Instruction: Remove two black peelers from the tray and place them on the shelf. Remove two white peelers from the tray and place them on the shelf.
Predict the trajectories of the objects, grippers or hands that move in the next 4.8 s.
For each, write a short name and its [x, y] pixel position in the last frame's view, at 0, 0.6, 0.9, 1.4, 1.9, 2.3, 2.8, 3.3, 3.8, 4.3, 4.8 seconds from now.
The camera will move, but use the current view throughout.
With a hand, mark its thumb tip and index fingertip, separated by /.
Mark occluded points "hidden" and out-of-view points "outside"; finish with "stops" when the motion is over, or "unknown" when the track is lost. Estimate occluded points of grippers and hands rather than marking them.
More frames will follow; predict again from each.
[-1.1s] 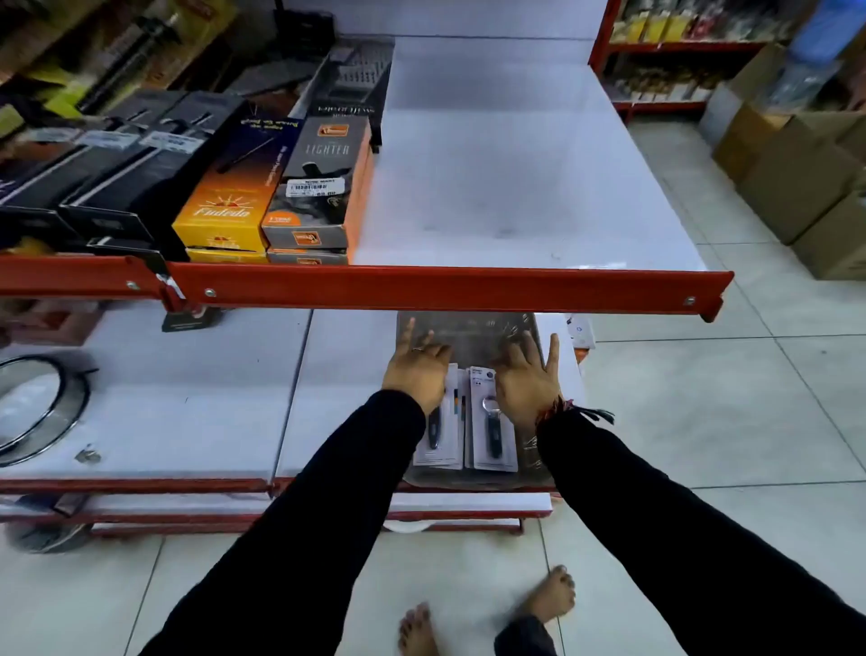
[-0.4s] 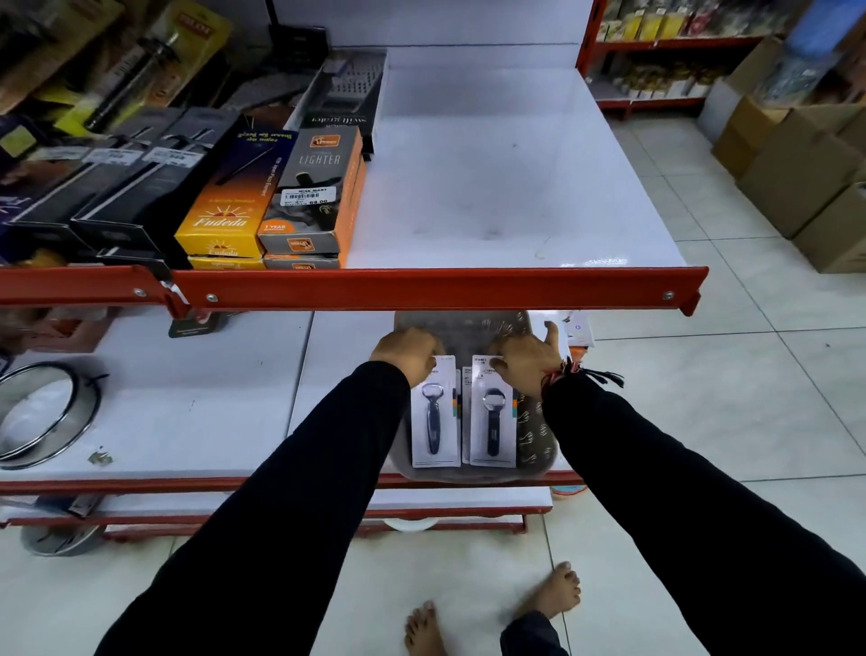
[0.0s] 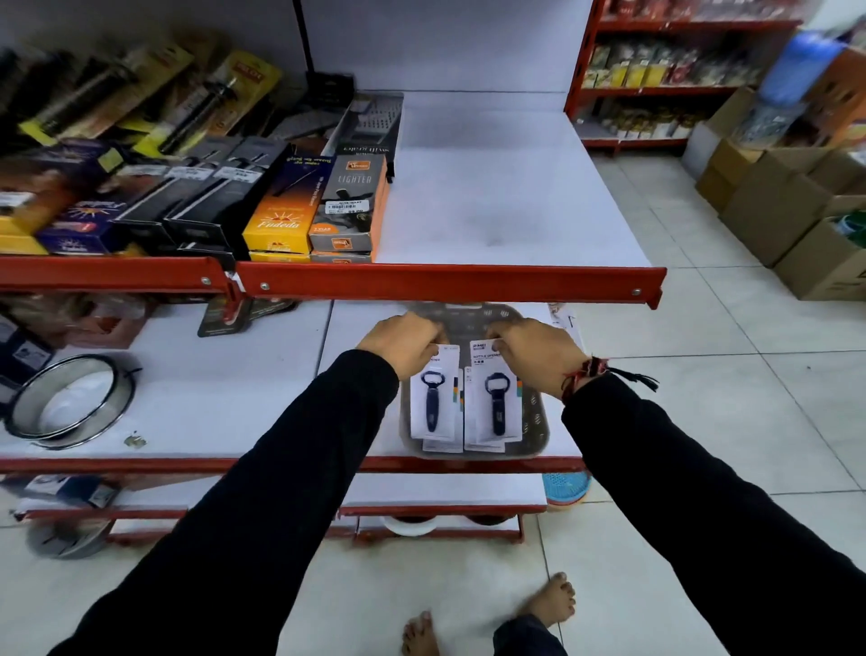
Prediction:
black peeler on card, rounded handle: [433, 396] [432, 229] [417, 154] [423, 216] [426, 233] stops
black peeler on card, flat handle: [497, 395] [530, 233] [511, 156] [486, 222] [488, 235] stops
white peeler on card, rounded handle: hidden [444, 411] [444, 411] [444, 411] [444, 411] [444, 411] [444, 411] [444, 411] [444, 408] [457, 409] [532, 354]
white peeler on card, flat handle: hidden [483, 409] [483, 409] [483, 409] [483, 409] [483, 409] [483, 409] [483, 409] [484, 404] [506, 401] [625, 352]
left hand: [432, 340]/[435, 339] [426, 117]/[445, 113] [406, 59]/[426, 61] [413, 156]/[428, 163] [422, 183]/[423, 189] [470, 194]/[477, 159] [466, 363]/[473, 352] [443, 381]/[449, 365] [443, 372]/[447, 360] [445, 361]/[456, 359] [509, 259]/[524, 254]
right hand: [503, 335]/[489, 332] [549, 121]/[535, 117] [520, 66]/[509, 68] [485, 168]/[476, 176] [490, 185]/[484, 179] [523, 199]/[509, 172] [516, 374]/[495, 353] [495, 373]/[492, 374] [485, 361]/[484, 356] [516, 350]/[503, 347] [645, 256]/[617, 252]

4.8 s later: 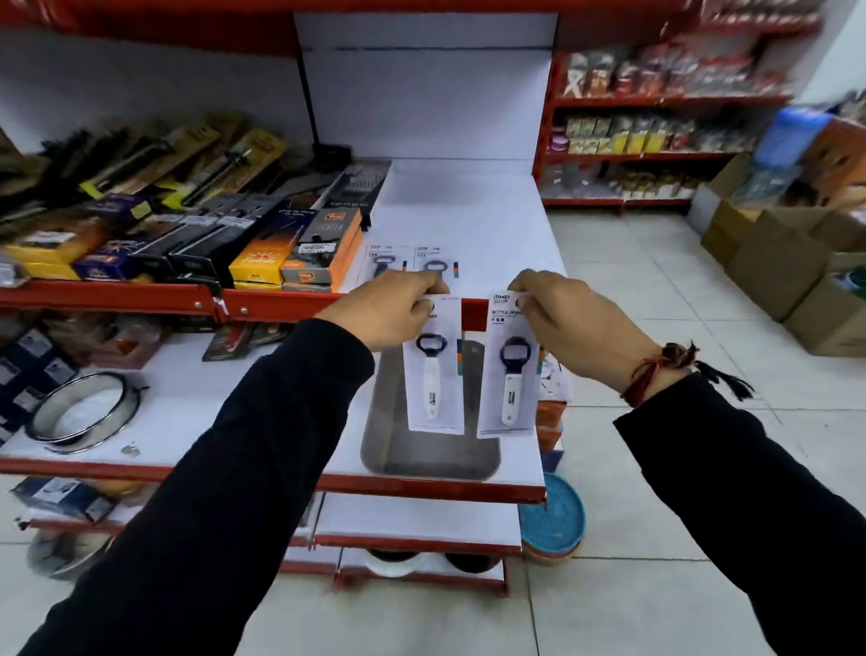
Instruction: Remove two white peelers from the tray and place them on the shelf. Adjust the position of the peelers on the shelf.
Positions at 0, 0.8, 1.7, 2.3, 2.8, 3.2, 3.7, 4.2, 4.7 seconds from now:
white peeler on card, rounded handle: [433, 365] [485, 257] [485, 276] [485, 276] [485, 276] [485, 276] [487, 276] [483, 276] [480, 275]
white peeler on card, flat handle: [513, 367] [541, 259] [533, 286] [533, 286] [533, 286] [533, 286] [532, 281] [527, 279] [522, 280]
left hand: [428, 290]/[447, 287] [468, 214]/[480, 223] [432, 235]/[438, 222] [375, 297]/[382, 251] [377, 295]/[386, 252] [443, 271]/[440, 229] [494, 297]/[490, 260] [493, 292]/[485, 258] [487, 293]/[481, 258]
right hand: [532, 288]/[517, 286] [548, 210]/[537, 215] [486, 229]/[479, 222] [429, 285]/[435, 259] [421, 286]/[430, 262] [495, 257]/[501, 237] [542, 289]/[535, 262] [526, 287]/[527, 262] [520, 290]/[525, 266]

